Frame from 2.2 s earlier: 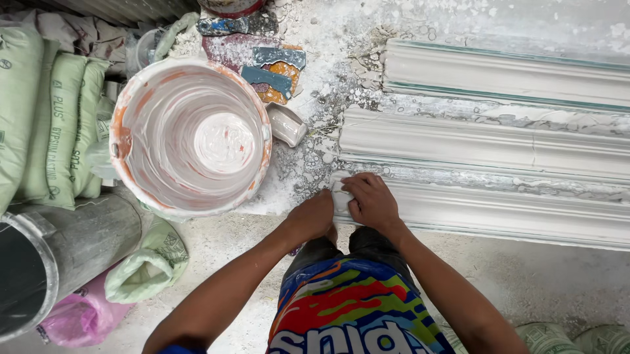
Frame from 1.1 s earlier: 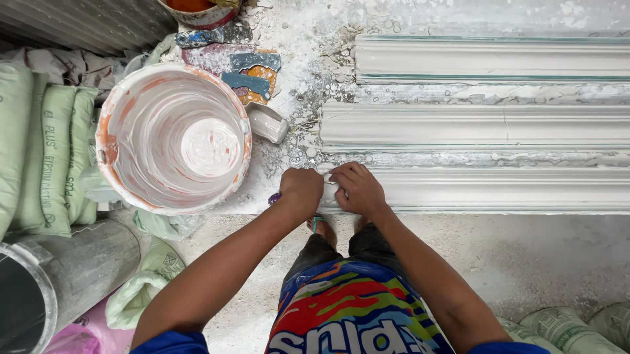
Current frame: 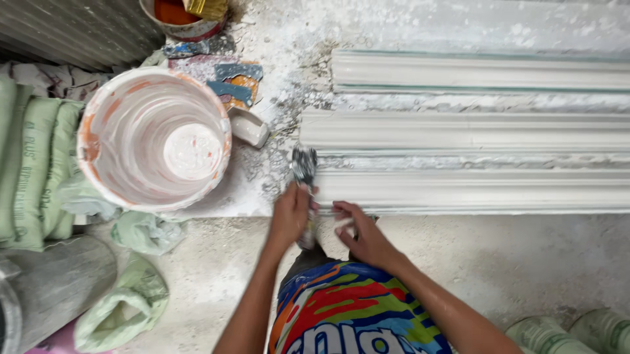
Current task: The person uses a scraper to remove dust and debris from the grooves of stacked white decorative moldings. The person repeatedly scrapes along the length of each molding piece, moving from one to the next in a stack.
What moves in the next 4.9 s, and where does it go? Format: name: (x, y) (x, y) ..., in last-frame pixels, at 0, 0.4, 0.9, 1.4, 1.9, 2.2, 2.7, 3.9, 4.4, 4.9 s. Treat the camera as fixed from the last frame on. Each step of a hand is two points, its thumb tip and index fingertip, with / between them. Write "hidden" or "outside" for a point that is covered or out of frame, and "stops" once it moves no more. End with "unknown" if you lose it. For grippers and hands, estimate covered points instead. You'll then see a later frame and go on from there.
metal scraper with purple handle: (305, 182) (386, 191) (426, 179) (417, 177) (334, 177) (383, 178) (353, 178) (361, 179) (449, 178) (536, 171)
left hand: (306, 188)/(313, 198) (364, 201)/(346, 189) (408, 211)/(408, 179) (399, 185)/(400, 177) (316, 186)/(317, 180) (364, 187)/(364, 178) (332, 186)/(334, 179) (354, 180)/(370, 172) (441, 179)/(453, 175) (530, 170)/(533, 167)
right hand: (336, 230)/(333, 203) (401, 209)/(393, 186) (443, 186)/(428, 174) (433, 180)/(418, 174) (346, 179)/(335, 172) (397, 183)/(384, 175) (367, 184)/(353, 175) (504, 195)/(553, 191) (502, 201)/(557, 195) (525, 220)/(541, 201)

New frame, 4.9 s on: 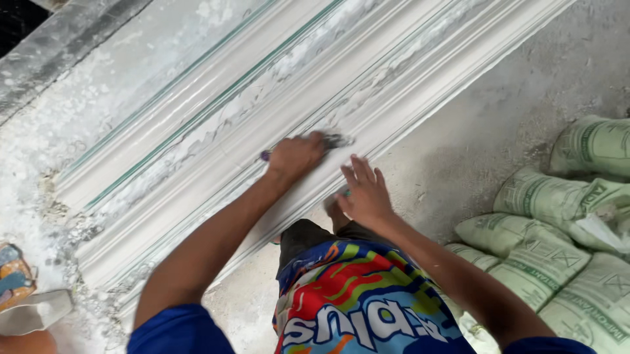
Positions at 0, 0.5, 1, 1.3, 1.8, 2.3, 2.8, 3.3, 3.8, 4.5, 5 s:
metal scraper with purple handle: (315, 146) (363, 117) (485, 17) (483, 21) outside outside outside outside outside outside outside
left hand: (306, 151)/(312, 142) (357, 127)/(368, 114) (479, 25)/(481, 20) (474, 25)/(483, 13) outside outside outside outside outside outside outside
right hand: (336, 199)/(343, 167) (413, 121)/(446, 95) (472, 93)/(462, 86) outside outside outside outside outside outside outside outside

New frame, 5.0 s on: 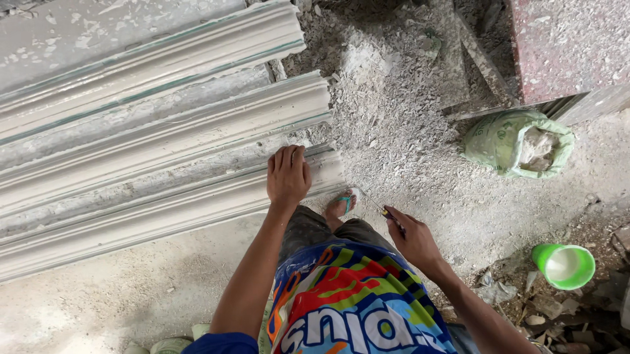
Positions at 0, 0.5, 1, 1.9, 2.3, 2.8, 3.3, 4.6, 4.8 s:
metal scraper with purple handle: (385, 211) (367, 189) (361, 170) (352, 138) (351, 124) (350, 114) (355, 101) (383, 88) (387, 86)
left hand: (303, 159)/(303, 147) (304, 160)/(304, 148) (303, 160)/(304, 147) (252, 96)/(244, 79) (255, 100)/(251, 84) stops
right hand: (389, 223)/(385, 207) (371, 202)/(367, 188) (367, 184)/(362, 170) (349, 149)/(347, 135) (352, 133)/(350, 120) (353, 128)/(351, 115) (358, 115)/(357, 104) (415, 97)/(418, 102) (386, 92)/(387, 86)

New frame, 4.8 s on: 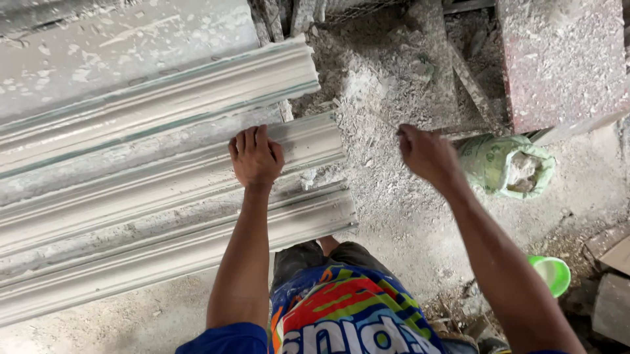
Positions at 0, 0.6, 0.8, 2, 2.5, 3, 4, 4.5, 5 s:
metal scraper with purple handle: (401, 134) (404, 137) (403, 160) (222, 287) (194, 281) (211, 272) (262, 259) (301, 247) (314, 243)
left hand: (268, 143)/(265, 128) (268, 142)/(265, 127) (267, 141)/(264, 127) (218, 310)/(218, 288) (183, 297)/(192, 281) (201, 292)/(208, 278) (248, 279)/(256, 268) (291, 264)/(297, 251) (305, 263)/(310, 249)
right hand: (401, 141)/(400, 132) (408, 147)/(406, 137) (405, 174)/(405, 161) (297, 262)/(294, 239) (313, 217)/(316, 203) (305, 221)/(309, 207) (367, 214)/(364, 196) (372, 210)/(352, 210) (374, 206)/(350, 213)

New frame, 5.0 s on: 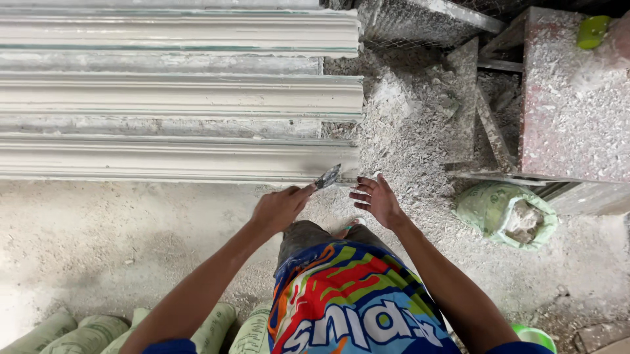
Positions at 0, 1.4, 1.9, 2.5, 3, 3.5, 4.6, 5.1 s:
metal scraper with purple handle: (319, 184) (264, 193) (285, 184) (248, 181) (239, 182) (133, 177) outside outside
left hand: (306, 199)/(314, 189) (287, 219)/(261, 199) (312, 194)/(278, 190) (270, 191)/(247, 187) (254, 192)/(233, 188) (145, 190)/(131, 185) outside outside
right hand: (382, 174)/(357, 179) (258, 197)/(281, 203) (271, 186)/(291, 183) (240, 178)/(261, 176) (234, 182)/(256, 182) (132, 177)/(158, 176) outside outside

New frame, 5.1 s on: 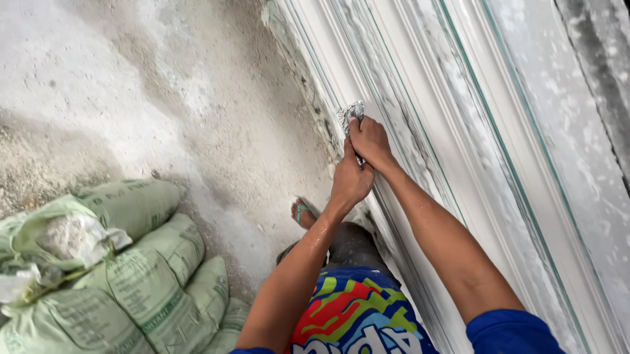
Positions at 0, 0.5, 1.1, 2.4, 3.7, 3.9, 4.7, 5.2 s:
metal scraper with purple handle: (355, 130) (299, 0) outside outside outside outside outside outside
left hand: (368, 165)/(351, 136) (307, 20)/(292, 5) outside outside outside outside outside outside
right hand: (353, 118)/(358, 134) outside/(303, 21) outside outside outside outside outside outside

